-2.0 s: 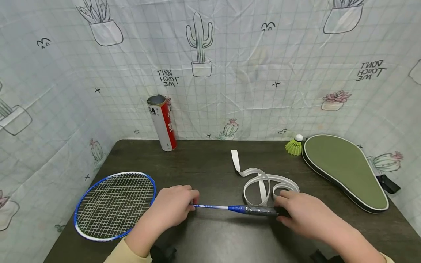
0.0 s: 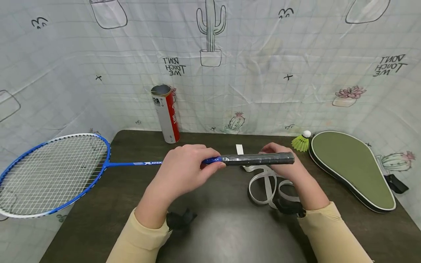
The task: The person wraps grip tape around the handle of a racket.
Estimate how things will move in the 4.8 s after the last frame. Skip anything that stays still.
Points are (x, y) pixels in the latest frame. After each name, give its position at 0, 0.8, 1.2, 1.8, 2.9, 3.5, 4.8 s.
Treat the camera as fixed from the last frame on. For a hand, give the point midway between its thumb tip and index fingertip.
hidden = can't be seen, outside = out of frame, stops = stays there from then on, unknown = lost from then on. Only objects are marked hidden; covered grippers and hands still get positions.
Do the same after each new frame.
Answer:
blue and white badminton racket: (135, 164) (132, 166) (136, 167) (145, 172) (143, 176) (140, 175) (144, 175)
white grip tape: (267, 180) (281, 180) (299, 180) (274, 185) (256, 194) (249, 200) (243, 195)
left hand: (230, 164) (224, 163) (228, 165) (240, 172) (242, 161) (235, 160) (231, 159)
right hand: (267, 152) (283, 143) (324, 137) (266, 165) (252, 171) (245, 175) (245, 175)

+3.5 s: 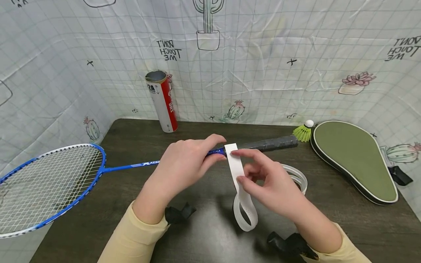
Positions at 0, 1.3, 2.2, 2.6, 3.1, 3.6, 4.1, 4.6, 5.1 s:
white grip tape: (244, 194) (237, 188) (234, 189) (234, 189) (241, 188) (237, 187) stops
left hand: (231, 151) (228, 150) (229, 160) (227, 162) (233, 161) (232, 163) (230, 161) (229, 155) (230, 162)
right hand: (242, 167) (243, 166) (240, 166) (237, 166) (240, 162) (244, 156) (241, 162) (238, 171) (235, 170)

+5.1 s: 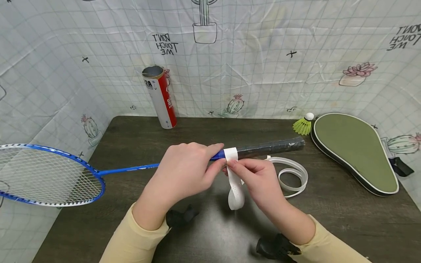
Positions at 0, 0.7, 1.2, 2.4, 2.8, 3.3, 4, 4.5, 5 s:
blue and white badminton racket: (130, 169) (131, 172) (128, 173) (133, 167) (136, 168) (144, 167) (156, 144) (156, 142) (157, 147)
white grip tape: (236, 181) (235, 184) (233, 182) (236, 175) (236, 173) (242, 175) (263, 160) stops
left hand: (229, 157) (223, 163) (219, 167) (234, 153) (236, 154) (235, 160) (194, 142) (195, 139) (194, 147)
right hand: (234, 165) (233, 166) (230, 161) (237, 164) (236, 157) (238, 158) (265, 146) (269, 149) (270, 154)

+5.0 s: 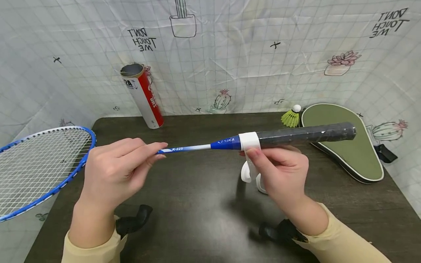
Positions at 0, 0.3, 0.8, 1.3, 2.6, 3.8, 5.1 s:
blue and white badminton racket: (132, 153) (134, 155) (135, 145) (137, 142) (135, 151) (127, 152) (126, 149)
white grip tape: (250, 158) (252, 157) (259, 150) (259, 145) (257, 143) (254, 143) (248, 140)
left hand: (173, 150) (175, 153) (155, 138) (159, 138) (163, 147) (166, 144) (161, 145)
right hand: (254, 153) (255, 152) (264, 147) (263, 147) (262, 149) (260, 150) (257, 149)

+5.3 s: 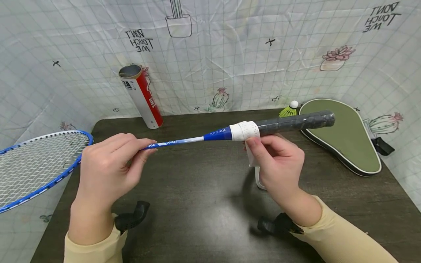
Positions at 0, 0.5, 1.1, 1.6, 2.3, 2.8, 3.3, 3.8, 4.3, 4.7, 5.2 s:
blue and white badminton racket: (126, 150) (124, 151) (123, 151) (120, 152) (121, 143) (119, 151) (120, 146) (122, 144) (122, 152) (121, 150) (122, 144)
left hand: (162, 145) (163, 148) (163, 145) (160, 144) (159, 138) (157, 143) (160, 139) (160, 136) (160, 143) (159, 142) (164, 138)

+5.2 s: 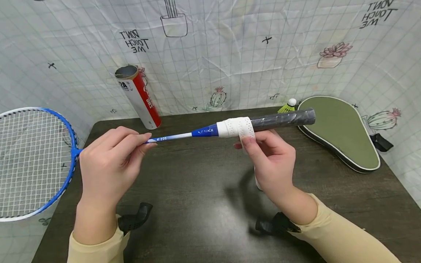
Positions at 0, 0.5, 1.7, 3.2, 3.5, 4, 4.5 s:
left hand: (160, 139) (156, 144) (152, 141) (156, 141) (159, 138) (163, 141) (163, 142)

